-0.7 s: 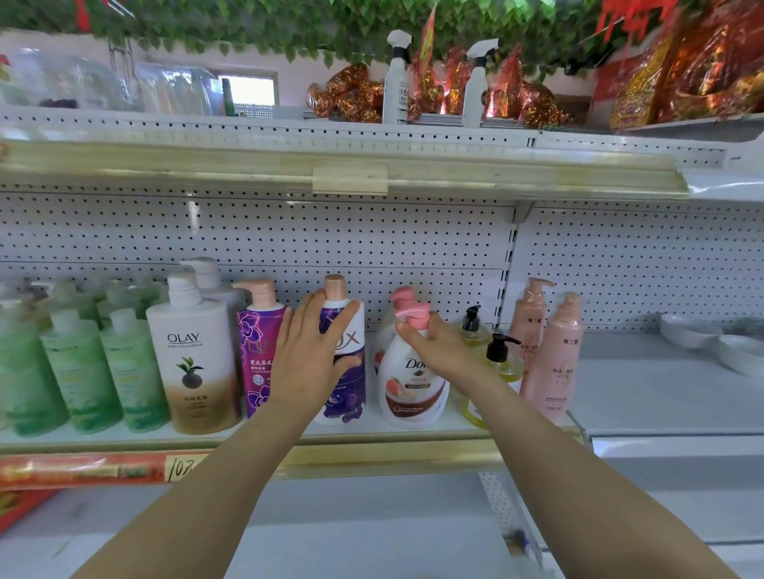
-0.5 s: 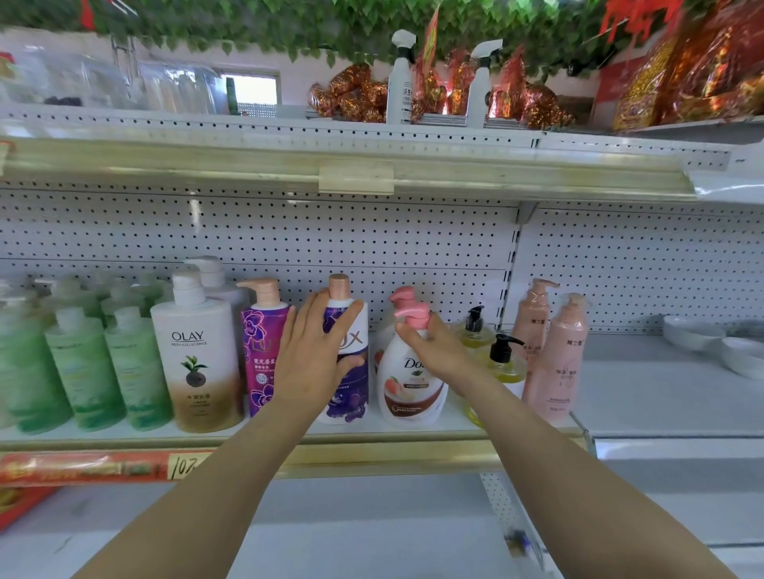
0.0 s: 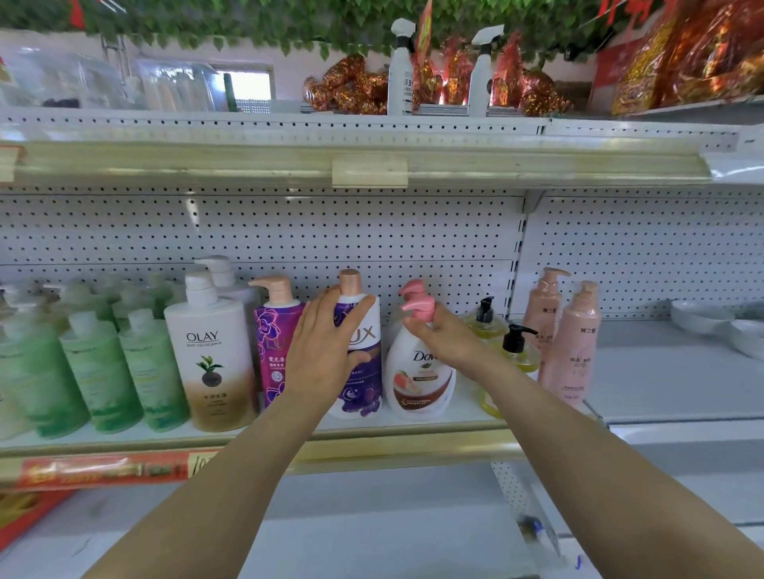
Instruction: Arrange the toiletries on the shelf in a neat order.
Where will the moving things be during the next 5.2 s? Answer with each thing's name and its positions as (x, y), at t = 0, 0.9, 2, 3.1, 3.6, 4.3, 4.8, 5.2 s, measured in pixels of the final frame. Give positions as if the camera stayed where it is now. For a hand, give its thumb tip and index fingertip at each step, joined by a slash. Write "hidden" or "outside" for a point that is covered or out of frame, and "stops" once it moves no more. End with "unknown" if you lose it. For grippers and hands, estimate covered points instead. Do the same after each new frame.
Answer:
white Dove bottle with pink pump: (419, 370) (418, 370) (436, 362) stops
yellow bottle with black pump: (511, 374) (511, 374) (511, 374) (499, 376) stops
left hand: (363, 358)/(360, 298) (367, 338)/(369, 291) (416, 360)/(408, 308) (443, 367)/(432, 320) stops
right hand: (406, 314)/(408, 309) (405, 313)/(418, 303) (475, 307)/(493, 280) (479, 339)/(483, 318) (473, 336)/(479, 326) (483, 369)/(481, 341) (482, 369)/(482, 335) (481, 371)/(485, 340)

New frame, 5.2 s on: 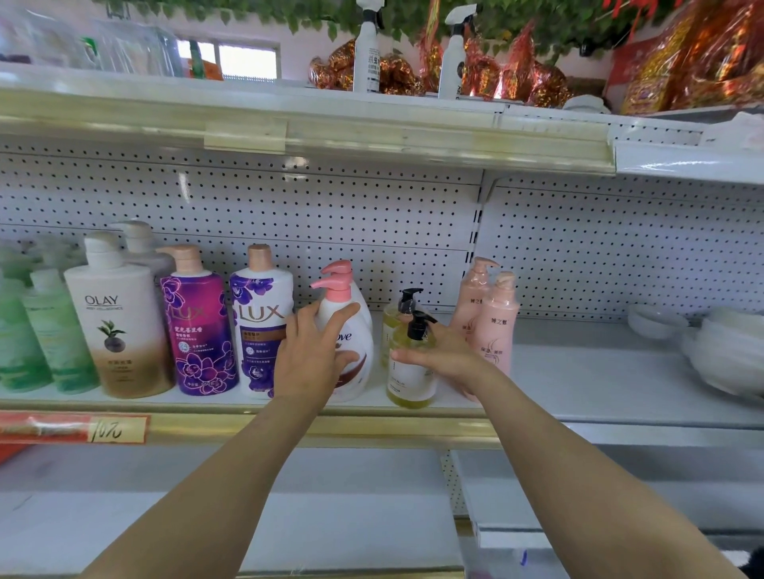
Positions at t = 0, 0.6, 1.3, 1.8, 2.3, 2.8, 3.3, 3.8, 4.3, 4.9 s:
tall pink pump bottle: (493, 334) (493, 334) (493, 334) (493, 334) (488, 342) (474, 340) (470, 340) stops
left hand: (355, 355)/(347, 305) (355, 351)/(348, 303) (352, 351)/(349, 303) (395, 356)/(362, 304) (432, 373)/(428, 333) (427, 383)/(428, 334) stops
right hand: (391, 356)/(402, 326) (388, 364)/(401, 331) (385, 360)/(406, 321) (422, 332)/(444, 304) (478, 353)/(498, 344) (468, 354)/(476, 334) (463, 354)/(472, 333) stops

